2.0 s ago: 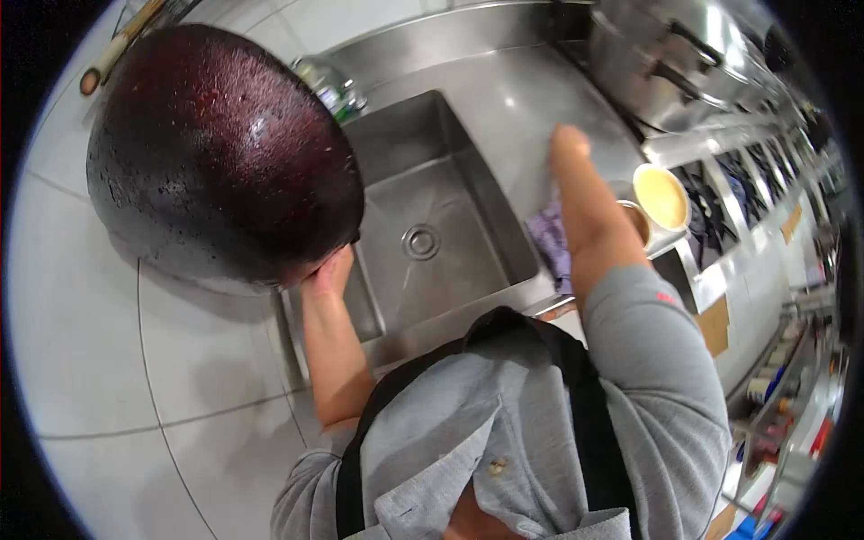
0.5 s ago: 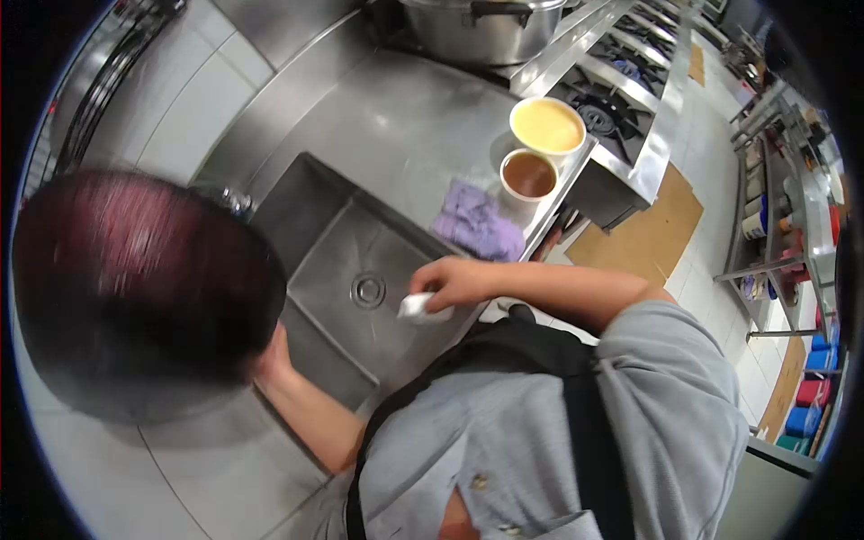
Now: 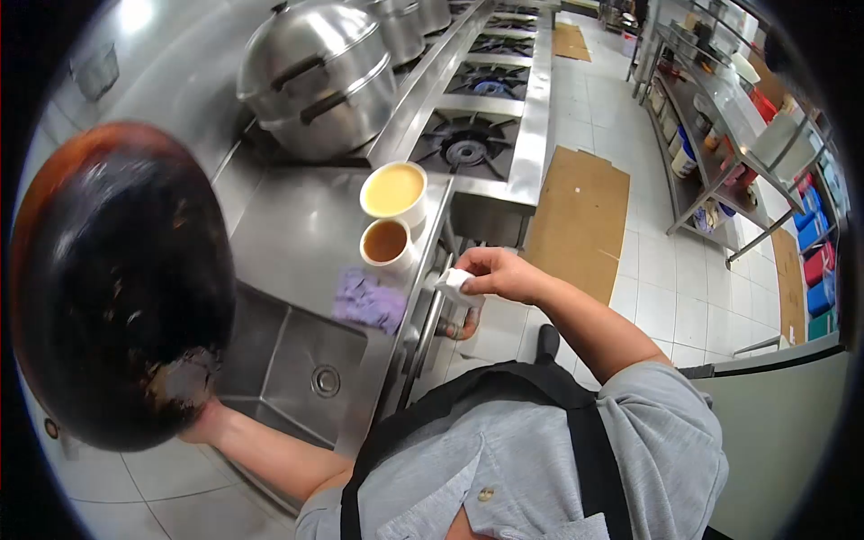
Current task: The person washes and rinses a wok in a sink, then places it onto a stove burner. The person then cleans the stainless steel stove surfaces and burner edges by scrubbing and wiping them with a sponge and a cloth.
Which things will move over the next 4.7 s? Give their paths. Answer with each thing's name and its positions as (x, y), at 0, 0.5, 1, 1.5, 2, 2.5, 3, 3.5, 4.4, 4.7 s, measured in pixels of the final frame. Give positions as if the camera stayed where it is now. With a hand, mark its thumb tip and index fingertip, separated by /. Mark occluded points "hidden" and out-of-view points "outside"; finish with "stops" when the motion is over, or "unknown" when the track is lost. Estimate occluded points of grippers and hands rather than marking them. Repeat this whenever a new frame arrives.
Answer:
wok with black handle: (124, 286) (573, 94) (524, 90) (499, 82) (494, 97) (489, 97) (473, 101) (466, 101) (471, 101) (476, 99)
small white cloth: (455, 283) (643, 226) (658, 232) (617, 148) (558, 80) (511, 146) (457, 144) (466, 160) hidden hidden
left hand: (155, 405)/(150, 379) (500, 33)/(489, 41) (496, 63)/(486, 68) (498, 96)/(493, 97) (517, 140)/(498, 144) (502, 144)/(494, 146) (495, 145)/(488, 144) stops
right hand: (467, 290)/(459, 281) (647, 224)/(645, 220) (660, 230)/(660, 227) (621, 148)/(619, 145) (562, 79)/(555, 76) (514, 137)/(506, 141) (462, 134)/(457, 136) (456, 146)/(450, 148) (434, 115)/(429, 121) (498, 127)/(490, 128)

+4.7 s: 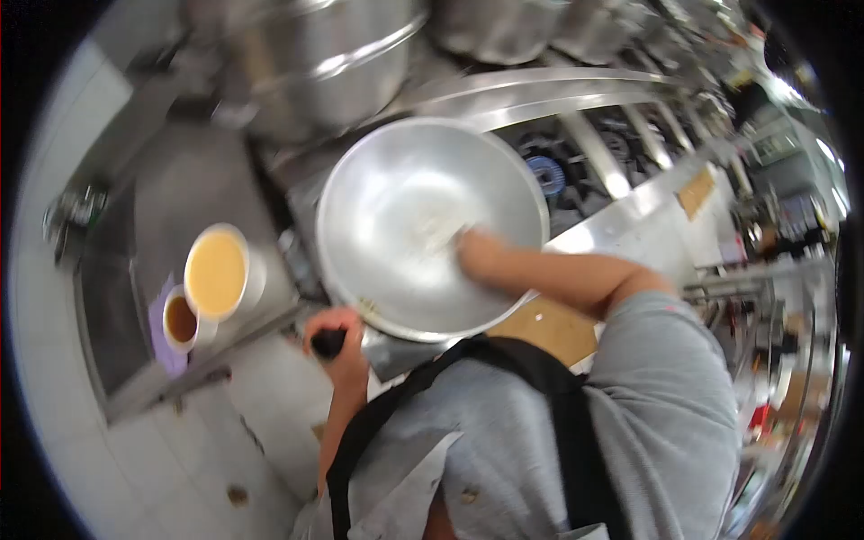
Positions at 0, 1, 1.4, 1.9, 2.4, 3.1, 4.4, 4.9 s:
wok with black handle: (432, 227) (429, 251) (610, 192) (692, 203) (701, 175) (693, 135) (623, 47) (626, 60)
small white cloth: hidden (666, 293) (668, 340) hidden hidden hidden hidden (704, 187)
left hand: (356, 319)/(338, 321) (672, 234)/(650, 223) (790, 206)/(783, 204) (750, 172)/(747, 165) (753, 165)/(754, 160) (767, 133)/(766, 131) (685, 69)/(691, 64) (680, 116)/(680, 113)
right hand: (462, 255)/(458, 243) (670, 301)/(671, 289) (671, 342)/(671, 335) (661, 366)/(661, 365) (690, 324)/(689, 324) (681, 289)/(681, 288) (695, 239)/(694, 238) (706, 186)/(704, 185)

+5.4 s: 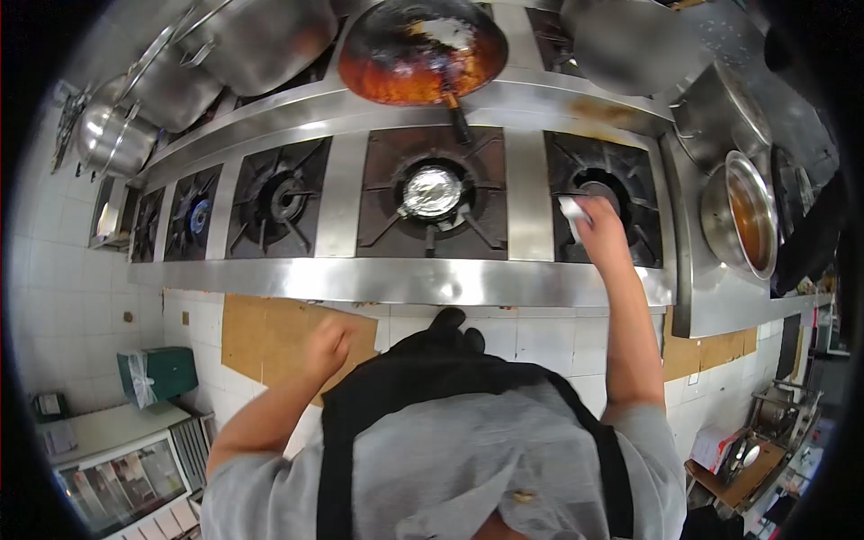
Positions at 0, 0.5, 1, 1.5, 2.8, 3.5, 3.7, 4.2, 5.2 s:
small white cloth: (572, 213) (515, 247) (502, 114) (419, 216) (236, 148) (202, 214) (189, 246) (116, 249) (83, 234)
left hand: (346, 329)/(350, 325) (313, 392)/(314, 392) (331, 374)/(332, 369) (336, 433)/(336, 430) (220, 449)/(223, 451) (120, 305)/(119, 300) (104, 279)/(101, 274) (95, 258)/(93, 255) (70, 227)/(69, 223)
right hand: (581, 218)/(577, 201) (524, 249)/(519, 241) (508, 116)/(505, 113) (426, 207)/(418, 202) (233, 145)/(237, 141) (213, 231)/(218, 223) (186, 246)/(192, 238) (115, 251)/(116, 245) (83, 231)/(83, 230)

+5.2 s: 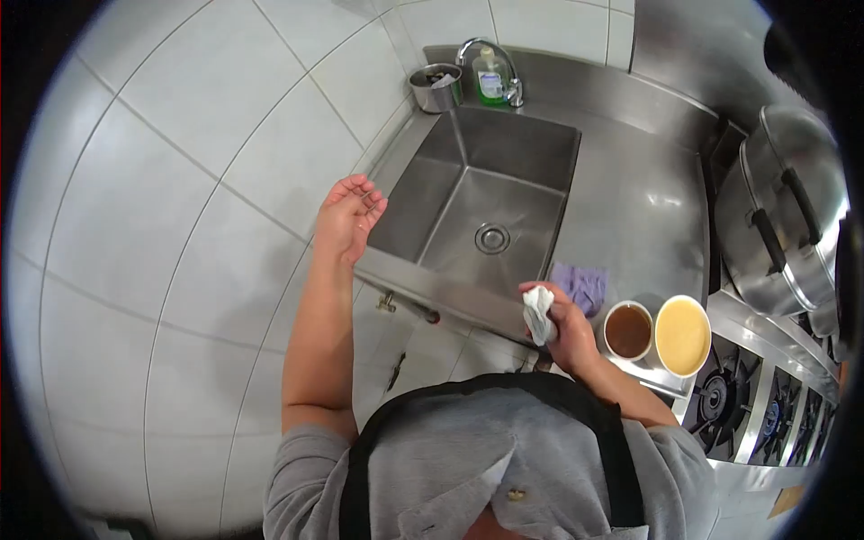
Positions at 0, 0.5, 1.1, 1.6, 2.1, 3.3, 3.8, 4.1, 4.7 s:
small white cloth: (539, 312) (533, 302) (539, 394) hidden hidden hidden hidden hidden hidden
small steel pot of soapy water: (436, 88) (436, 88) (420, 88) (411, 147) (715, 490) hidden hidden hidden hidden
left hand: (367, 193)/(365, 175) (421, 84)/(427, 90) (405, 96)/(408, 95) (375, 159)/(379, 146) (710, 478)/(738, 440) unknown
right hand: (550, 305)/(527, 287) (521, 293)/(528, 301) (536, 384)/(533, 393) (525, 508)/(527, 509) outside outside outside unknown

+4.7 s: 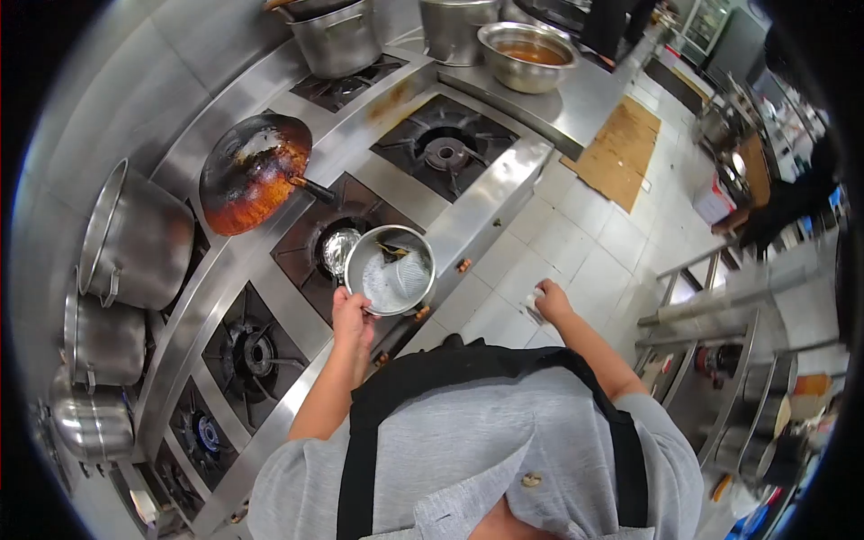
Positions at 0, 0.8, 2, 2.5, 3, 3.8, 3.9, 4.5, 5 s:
small white cloth: (536, 298) (400, 215) stops
small steel pot of soapy water: (390, 270) (367, 265) (398, 253) stops
dark and yellow scouring sponge: (393, 251) (352, 251) (392, 251) (395, 232) (388, 253) (392, 247) (400, 244) (438, 211) (389, 177)
left hand: (365, 293)/(354, 290) (361, 297)/(349, 302) (390, 279)/(380, 280) (386, 277)/(368, 281) (390, 253)/(387, 244) (390, 242)/(389, 241) (395, 239)/(391, 243) (331, 323)/(312, 322) (335, 321)/(315, 320)
right hand: (538, 295)/(539, 285) (397, 199)/(394, 189) (395, 246)/(395, 233) (395, 226)/(393, 220) (398, 254)/(391, 252) (403, 247)/(403, 240) (406, 245)/(409, 238) (446, 213)/(441, 205) (400, 175)/(397, 172)

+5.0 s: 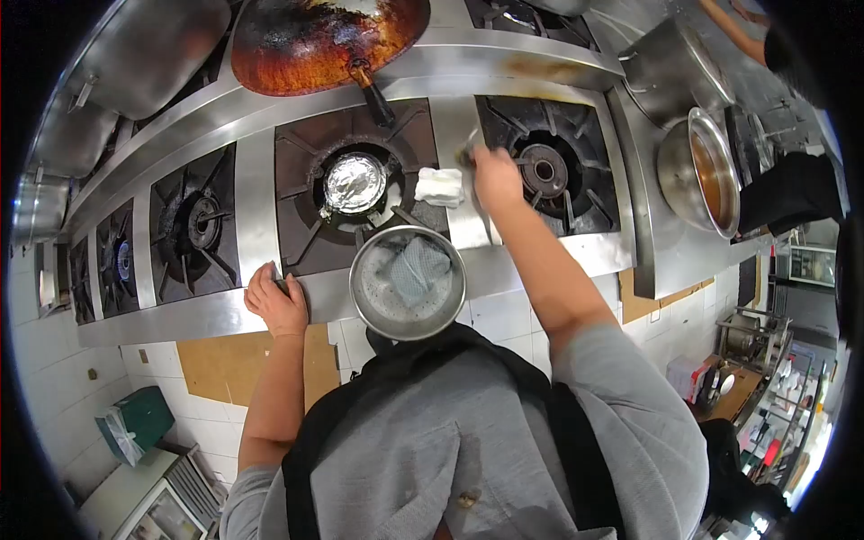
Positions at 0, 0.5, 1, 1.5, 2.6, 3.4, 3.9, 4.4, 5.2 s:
dark and yellow scouring sponge: (470, 155) (463, 100) (466, 100) (468, 100) (466, 139) (455, 91) (463, 104) (490, 222) (470, 187)
right hand: (482, 165)/(483, 158) (466, 104)/(468, 99) (471, 107)/(477, 101) (468, 112)/(471, 107) (471, 148)/(473, 145) (462, 98)/(463, 99) (467, 111)/(469, 111) (495, 235)/(496, 230) (482, 209)/(474, 193)

